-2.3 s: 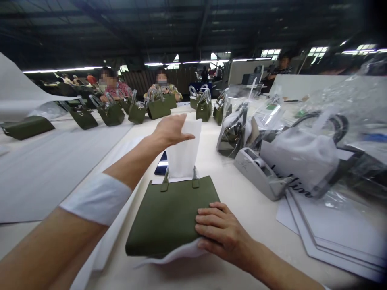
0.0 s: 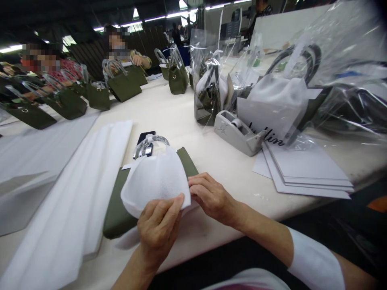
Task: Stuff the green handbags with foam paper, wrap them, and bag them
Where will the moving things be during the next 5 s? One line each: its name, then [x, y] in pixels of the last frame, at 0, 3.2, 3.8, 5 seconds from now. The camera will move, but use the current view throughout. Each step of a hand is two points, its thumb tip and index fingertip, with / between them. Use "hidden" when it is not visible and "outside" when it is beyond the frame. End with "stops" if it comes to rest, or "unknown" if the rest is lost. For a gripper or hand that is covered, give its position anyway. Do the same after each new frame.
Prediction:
white foam wrapping sheet: [156, 184] [155, 191] [158, 190] [159, 192]
piece of clear tape: hidden [267, 137] [203, 179] [199, 209]
left hand: [176, 209]/[184, 200] [178, 223]/[193, 210] [178, 223]/[190, 211] [182, 225]/[193, 212]
right hand: [194, 195]/[190, 199] [264, 140]/[274, 140] [209, 184]/[214, 186] [191, 212]/[208, 207]

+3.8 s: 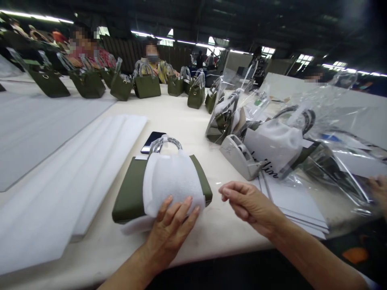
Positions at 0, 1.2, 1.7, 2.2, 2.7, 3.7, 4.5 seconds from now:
green handbag: [162, 188] [164, 191] [164, 188] [164, 195] [161, 190] [166, 191] [157, 196]
white foam wrapping sheet: [172, 185] [174, 187] [173, 184] [172, 188] [178, 178] [177, 175] [157, 192]
piece of clear tape: [218, 184] [205, 213] [201, 210] hidden hidden hidden hidden
left hand: [184, 221]/[199, 212] [189, 223]/[201, 213] [189, 223]/[199, 213] [140, 267]/[157, 255] [148, 161]/[161, 156] [147, 168]/[152, 162] [126, 218]/[119, 225]
right hand: [226, 190]/[226, 194] [199, 213]/[211, 213] [202, 214]/[208, 215] [135, 225]/[152, 184] [165, 188]/[162, 185] [163, 191]/[154, 175] [143, 218]/[111, 214]

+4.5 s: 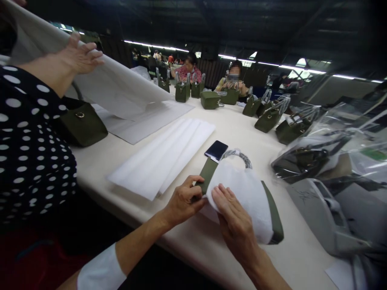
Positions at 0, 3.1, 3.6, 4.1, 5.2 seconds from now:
green handbag: [240, 199] hidden [237, 193] stops
piece of clear tape: hidden [382, 258] [220, 193] [205, 209] hidden
right hand: [223, 209]/[212, 193] [384, 264]/[383, 274] [222, 214]/[215, 206] [207, 212]/[205, 209] [204, 224]/[200, 215]

